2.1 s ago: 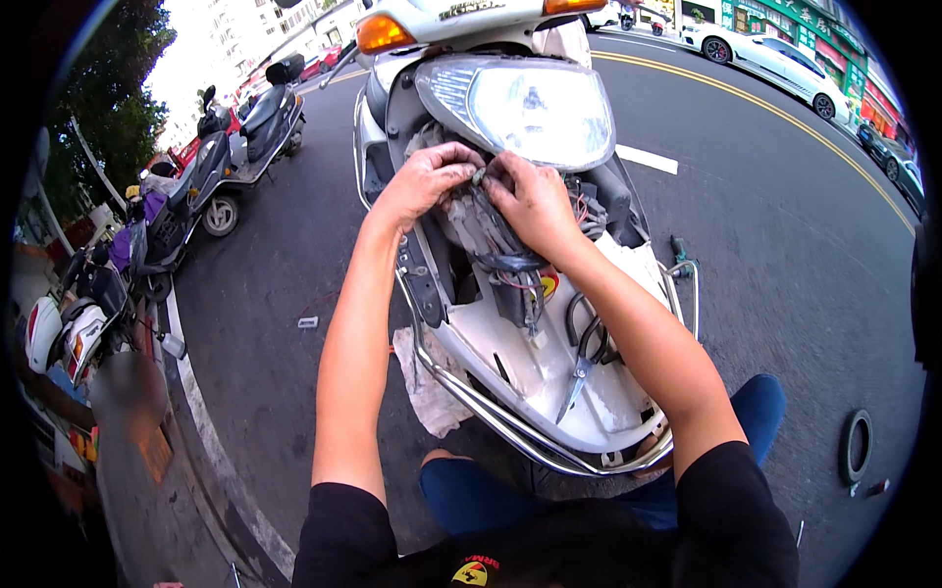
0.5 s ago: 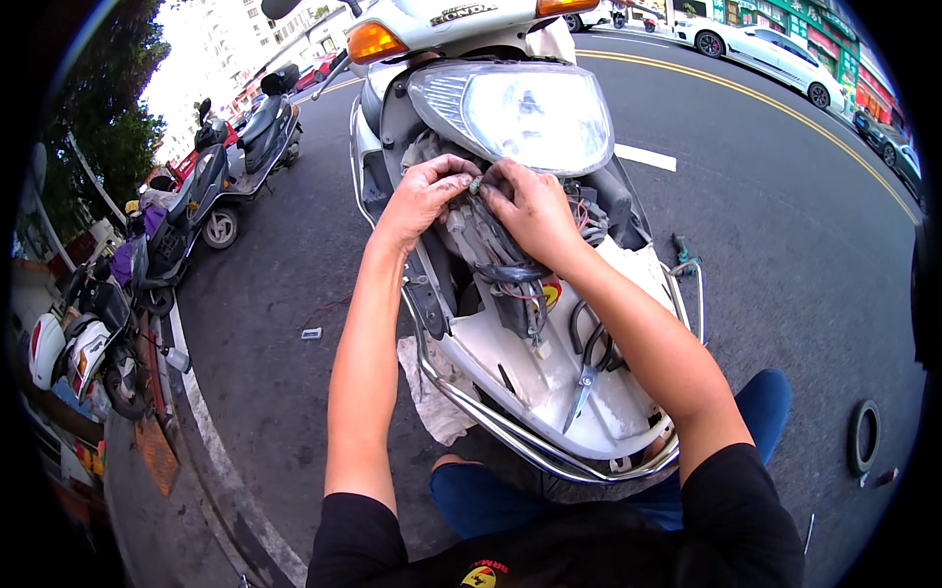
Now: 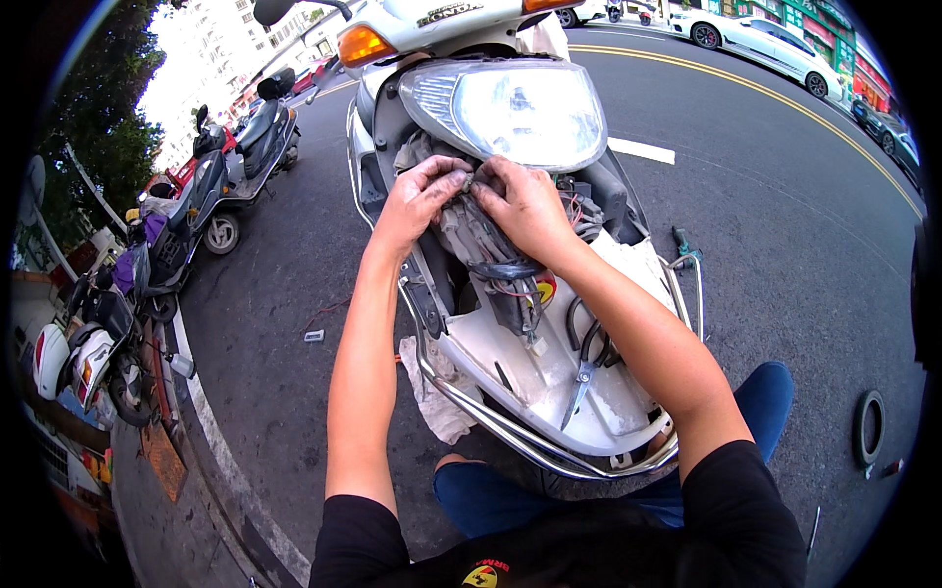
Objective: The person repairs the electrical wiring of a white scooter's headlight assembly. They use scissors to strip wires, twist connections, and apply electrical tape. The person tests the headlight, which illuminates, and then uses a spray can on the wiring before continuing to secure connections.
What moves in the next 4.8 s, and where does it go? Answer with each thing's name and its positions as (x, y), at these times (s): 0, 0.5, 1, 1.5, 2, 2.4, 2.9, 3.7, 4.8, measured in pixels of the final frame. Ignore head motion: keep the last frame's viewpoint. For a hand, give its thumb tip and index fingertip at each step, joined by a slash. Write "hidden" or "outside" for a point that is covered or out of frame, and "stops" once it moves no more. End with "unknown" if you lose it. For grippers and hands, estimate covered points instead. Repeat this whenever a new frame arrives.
small wire connector with yellow wire loop: (468, 179) (461, 173) (456, 166) (452, 167) (467, 175) (471, 173) (472, 174) (470, 168) (431, 188)
left hand: (462, 179)/(466, 174) (457, 178)/(450, 159) (451, 165)/(453, 155) (446, 166)/(448, 159) (461, 176)/(463, 164) (464, 177)/(461, 164) (463, 179)/(459, 164) (458, 175)/(455, 159) (428, 189)/(419, 177)
right hand: (479, 192)/(484, 178) (487, 187)/(487, 173) (479, 207)/(484, 191) (482, 211)/(487, 192) (485, 213)/(492, 196) (486, 211)/(494, 195) (488, 210)/(494, 195) (486, 203)/(496, 194) outside

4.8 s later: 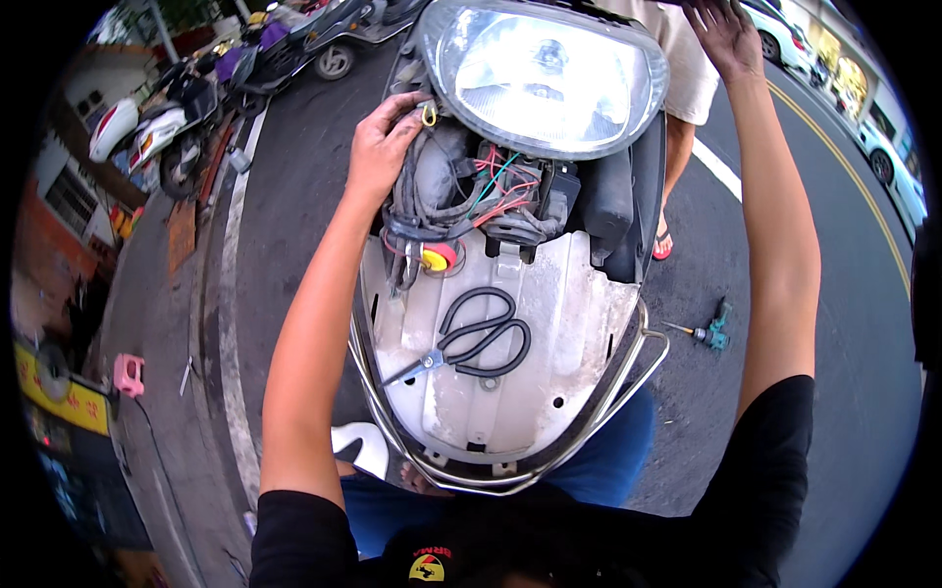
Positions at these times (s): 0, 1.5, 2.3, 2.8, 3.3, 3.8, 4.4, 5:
small wire connector with yellow wire loop: (427, 113) (434, 111) (443, 115) (439, 116) (440, 115) (435, 118) (434, 126) (442, 126)
right hand: outside outside outside outside outside (538, 7)/(551, 2) (543, 3)/outside outside

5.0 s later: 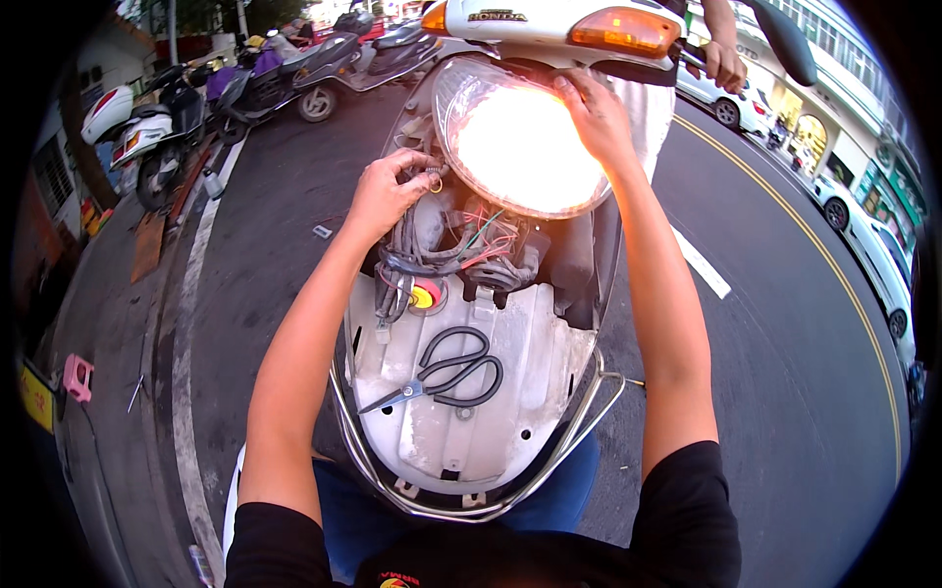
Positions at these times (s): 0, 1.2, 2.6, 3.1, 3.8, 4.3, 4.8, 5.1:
small wire connector with yellow wire loop: (434, 179) (446, 186) stops
left hand: (427, 177)/(430, 165) (447, 191)/(441, 174) (453, 195)/(449, 179) (450, 191)/(445, 181) (449, 190)/(445, 176) (450, 191)/(445, 175) (448, 185)/(442, 171) (448, 183)/(442, 170)
right hand: (557, 81)/(558, 70) (568, 90)/(563, 81) (570, 96)/(567, 87) (569, 94)/(565, 86) stops

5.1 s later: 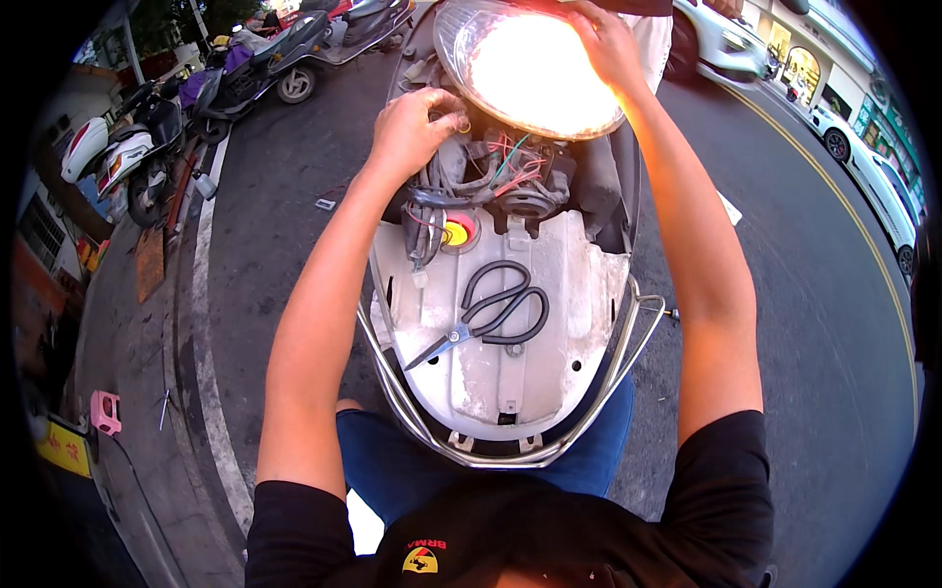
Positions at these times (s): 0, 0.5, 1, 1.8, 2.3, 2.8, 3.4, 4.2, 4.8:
small wire connector with yellow wire loop: (462, 123) (467, 121) (478, 110) (484, 102) (469, 108) stops
left hand: (459, 119)/(450, 108) (467, 120)/(458, 105) (478, 109)/(474, 100) (483, 100)/(477, 91) (466, 105)/(459, 100) (461, 103)/(459, 97) (459, 101)/(460, 97) (458, 106)/(458, 102) (454, 121)/(459, 103)
right hand: (571, 16)/(566, 10) (576, 16)/(571, 8) (594, 13)/(584, 8) (493, 106)/(497, 93) (482, 140)/(480, 120) (475, 139)/(483, 112) (469, 132)/(484, 111) (469, 126)/(477, 99) (471, 124)/(481, 101)

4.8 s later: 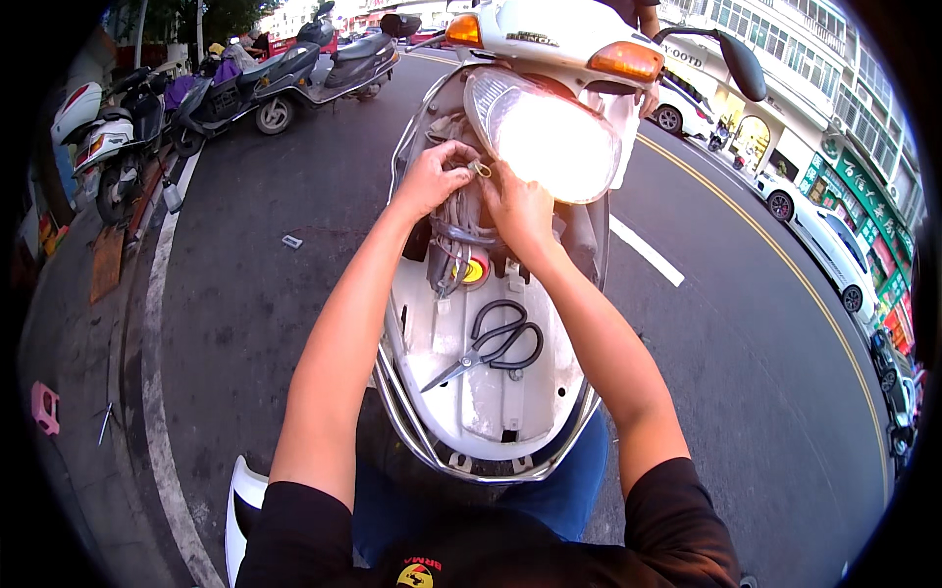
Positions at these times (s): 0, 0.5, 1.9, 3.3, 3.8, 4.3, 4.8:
left hand: (469, 174)/(474, 160) (469, 173)/(476, 159) (476, 178)/(484, 163) (470, 182)/(482, 170) (472, 191)/(481, 166) (472, 188)/(483, 168) (500, 207)/(494, 189)
right hand: (484, 180)/(495, 161) (483, 177)/(496, 164) (491, 173)/(502, 173) (643, 408)/(650, 401) (512, 210)/(515, 200) (507, 205)/(505, 191) (521, 212)/(526, 197)

